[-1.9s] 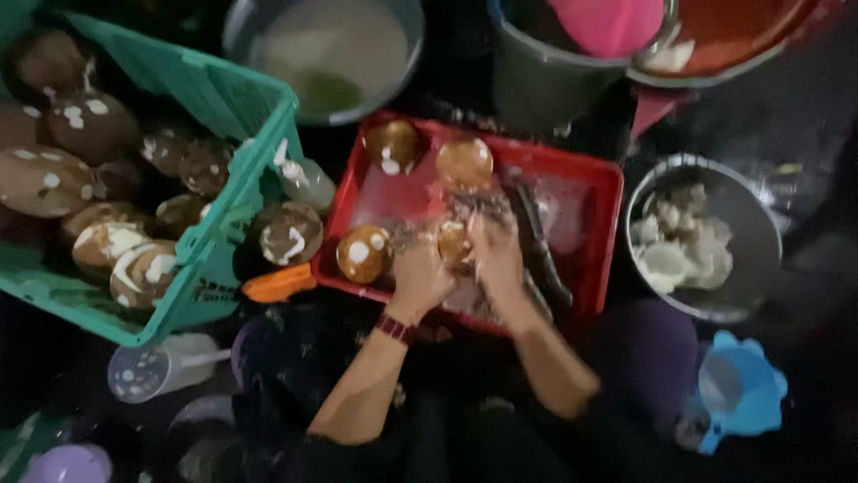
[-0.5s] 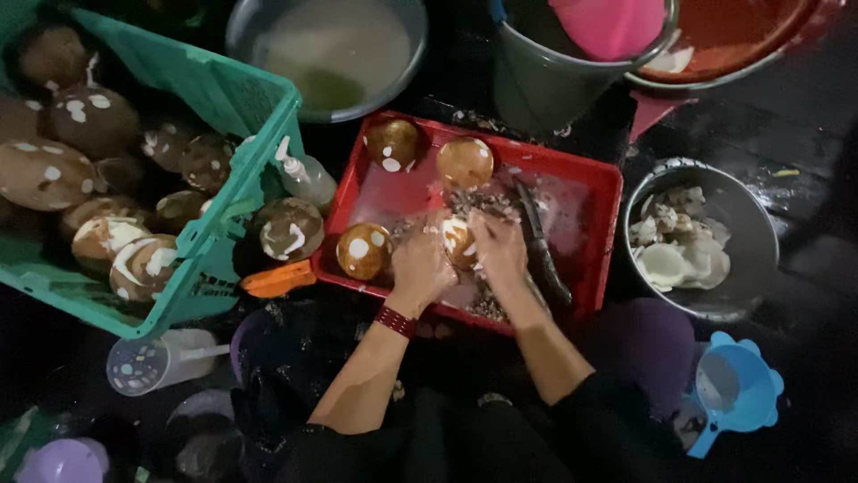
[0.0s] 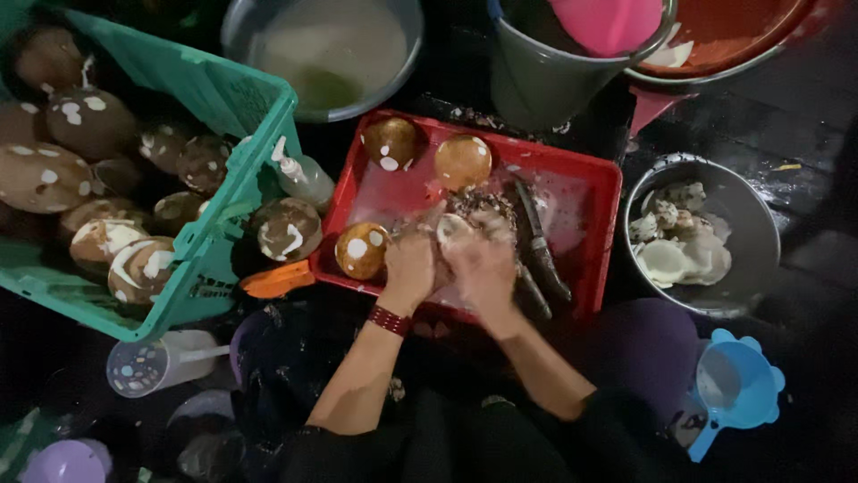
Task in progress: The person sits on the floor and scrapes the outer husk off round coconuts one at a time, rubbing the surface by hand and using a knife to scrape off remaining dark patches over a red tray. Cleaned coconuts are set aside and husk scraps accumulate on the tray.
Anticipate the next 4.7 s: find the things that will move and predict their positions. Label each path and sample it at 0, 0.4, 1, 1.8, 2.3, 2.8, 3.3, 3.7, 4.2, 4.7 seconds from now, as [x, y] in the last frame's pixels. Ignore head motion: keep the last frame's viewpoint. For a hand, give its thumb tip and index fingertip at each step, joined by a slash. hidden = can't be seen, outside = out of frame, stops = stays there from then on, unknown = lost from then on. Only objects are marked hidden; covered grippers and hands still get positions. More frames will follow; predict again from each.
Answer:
black hand peeler: [468, 212] [475, 217] [484, 224] [479, 212] [476, 205] [477, 204] [485, 212] [493, 219] [501, 227] [481, 223]
left hand: [451, 248]/[443, 205] [445, 259]/[436, 218] [477, 270]/[437, 215] [454, 245]/[449, 208] [468, 265]/[465, 219] [467, 263]/[452, 223] [459, 255]/[446, 225] [466, 266]/[452, 228] [473, 278]/[447, 222] [458, 266]/[444, 213]
right hand: [465, 226]/[467, 217] [459, 236]/[460, 224] [486, 224]/[471, 218] [468, 228]/[468, 214] [476, 227]/[478, 218] [473, 224]/[467, 221] [475, 234]/[480, 223] [473, 228]/[478, 218] [497, 222]/[479, 224] [487, 231]/[478, 223]

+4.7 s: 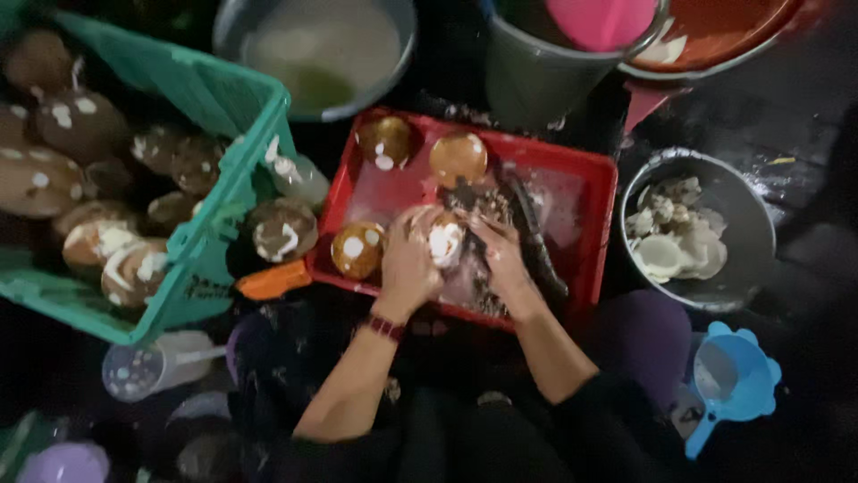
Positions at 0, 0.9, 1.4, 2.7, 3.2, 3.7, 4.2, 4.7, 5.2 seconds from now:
peeled white coconut: [441, 240] [442, 240] [446, 241] [447, 239] [451, 240] [445, 238] [446, 231] [422, 229] [438, 238]
black hand peeler: [469, 215] [470, 213] [470, 212] hidden [473, 208] [478, 220] [409, 230] [465, 216] [469, 213]
left hand: [446, 258]/[432, 204] [452, 257]/[438, 223] [460, 268]/[447, 215] [451, 251]/[440, 214] [452, 265]/[457, 217] [474, 271]/[433, 208] [451, 244]/[434, 213] [440, 263]/[415, 197] [445, 265]/[421, 213]
right hand: [475, 223]/[466, 215] [459, 228]/[452, 213] [466, 219]/[455, 222] [458, 226]/[459, 225] [473, 215]/[473, 217] [482, 219]/[469, 226] [451, 231]/[449, 212] [465, 214]/[456, 225] [435, 261]/[435, 223]

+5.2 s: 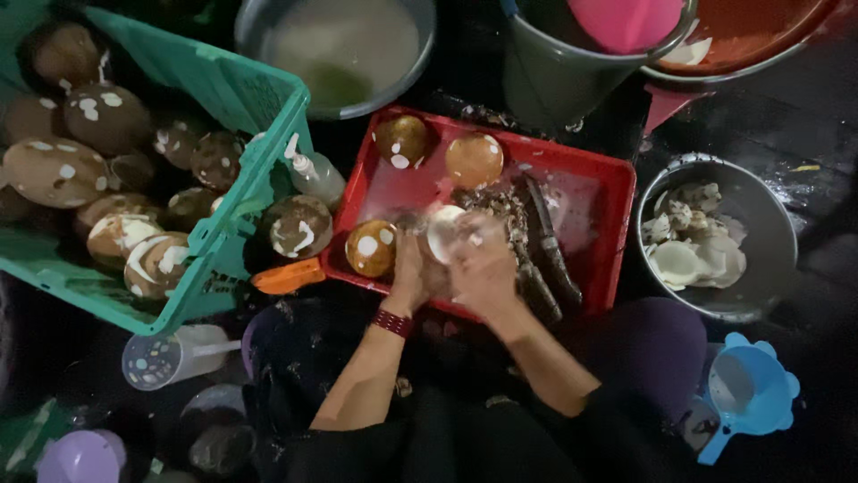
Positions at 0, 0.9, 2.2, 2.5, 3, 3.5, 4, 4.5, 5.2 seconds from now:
black hand peeler: [481, 211] [488, 205] hidden [424, 226] [471, 217] [469, 217] [468, 216] [475, 217] [484, 218]
left hand: [455, 263]/[432, 210] [479, 278]/[447, 223] [468, 254]/[448, 216] [467, 263]/[453, 223] [472, 263]/[448, 210] [452, 260]/[433, 215] [454, 253]/[438, 217] [458, 263]/[445, 216] [479, 268]/[447, 214]
right hand: [445, 258]/[447, 220] [487, 216]/[477, 217] [468, 228]/[472, 223] [465, 233]/[468, 226] [474, 226]/[465, 229] [456, 235]/[462, 226] [469, 225]/[459, 233] [468, 237]/[464, 242] [484, 242]/[477, 216]

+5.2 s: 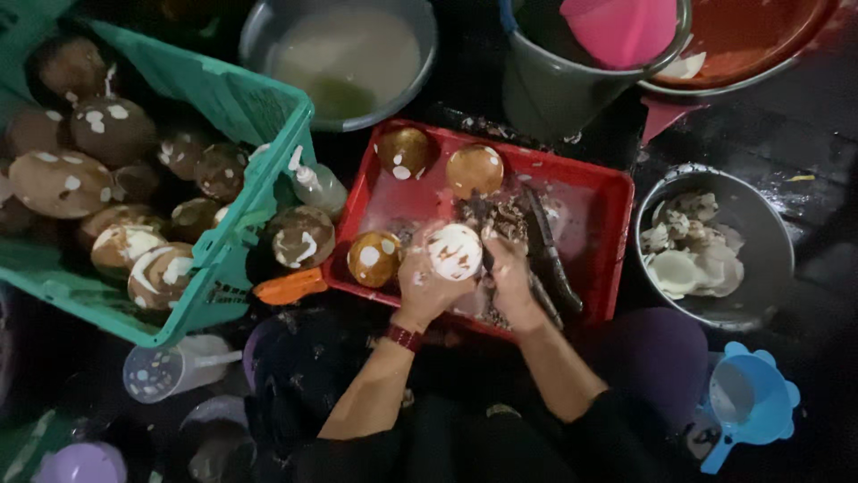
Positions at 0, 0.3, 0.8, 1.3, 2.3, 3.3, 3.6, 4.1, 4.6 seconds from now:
peeled white coconut: [453, 252] [453, 252] [458, 254] [456, 253] [458, 255] [403, 219] [412, 226] [417, 224] [417, 216]
black hand peeler: [483, 228] [484, 237] [480, 235] [476, 234] [485, 225] [492, 264] [492, 264] hidden hidden
large knife with dark handle: [548, 246] [548, 246] [548, 246] [548, 246] [548, 246] [546, 241] [538, 233] [525, 271] [440, 308]
left hand: [478, 278]/[445, 224] [466, 282]/[446, 220] [452, 258]/[449, 232] [473, 279]/[451, 221] [455, 267]/[454, 229] [360, 223]/[395, 202] [370, 223]/[406, 207] [387, 223]/[400, 204] [403, 229]/[405, 212]
right hand: [482, 252]/[475, 226] [487, 232]/[479, 241] [474, 245]/[470, 217] [478, 244]/[468, 239] [476, 237]/[475, 235] [525, 268]/[557, 232] [531, 268]/[543, 247] [472, 287]/[480, 266] [437, 299]/[434, 291]

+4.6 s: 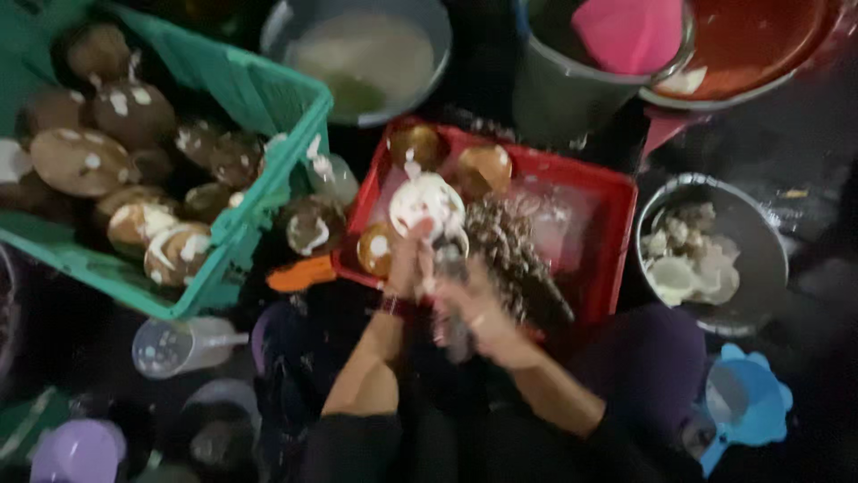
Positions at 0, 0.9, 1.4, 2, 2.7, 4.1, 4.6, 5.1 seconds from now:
peeled white coconut: [426, 209] [417, 216] [420, 224] [446, 247] [486, 259] [483, 234] [512, 249] [402, 63]
large knife with dark handle: [453, 288] [445, 249] [535, 233] stops
left hand: [413, 221]/[415, 205] [385, 212]/[402, 200] [389, 216]/[412, 202] [457, 254]/[438, 226] [447, 283]/[433, 252] [388, 221]/[385, 201] [409, 268]/[421, 245] [368, 87]/[351, 77]
right hand: [448, 282]/[444, 276] [452, 282]/[468, 252] [499, 248]/[511, 225] [474, 260]/[464, 217] [513, 257]/[496, 224] [484, 235]/[491, 211] [485, 218]/[486, 222] [419, 64]/[417, 50]

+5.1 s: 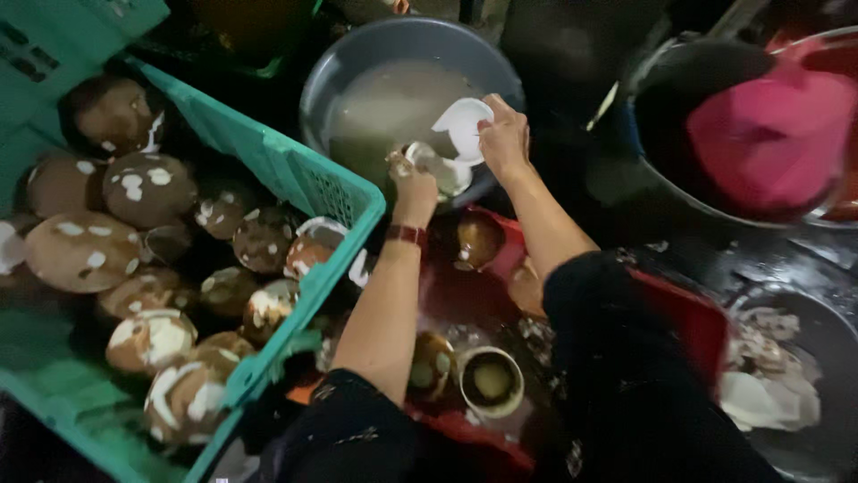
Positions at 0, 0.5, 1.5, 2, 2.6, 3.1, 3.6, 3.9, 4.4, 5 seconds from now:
peeled white coconut: [466, 130] [435, 135] [512, 291] [685, 359] [783, 436] stops
light brown coconut with white spots: [528, 288] [528, 288] [528, 288] [528, 288] [528, 288] [528, 288] [540, 320] [533, 420] [520, 401] [534, 407]
black hand peeler: hidden hidden hidden hidden hidden [562, 376] [559, 369] [567, 335] hidden hidden
small cream-coloured cup: [491, 382] [491, 382] [491, 382] [491, 382] [492, 388] [527, 419] [527, 419] hidden hidden hidden
left hand: [424, 157]/[405, 143] [398, 126]/[380, 120] [514, 311]/[472, 283] [666, 383]/[660, 330] [470, 341]/[465, 317] [526, 338]/[510, 304] [556, 356]/[535, 283] [559, 471]/[527, 387] [542, 450]/[519, 376] [532, 459]/[529, 387]
right hand: [489, 137]/[488, 119] [447, 128]/[436, 110] [595, 340]/[607, 295] [771, 364]/[728, 333] [636, 350]/[652, 331] [564, 379]/[568, 348] [562, 388]/[549, 351] [571, 371]/[570, 346] [534, 398]/[540, 371] [546, 386]/[550, 363]

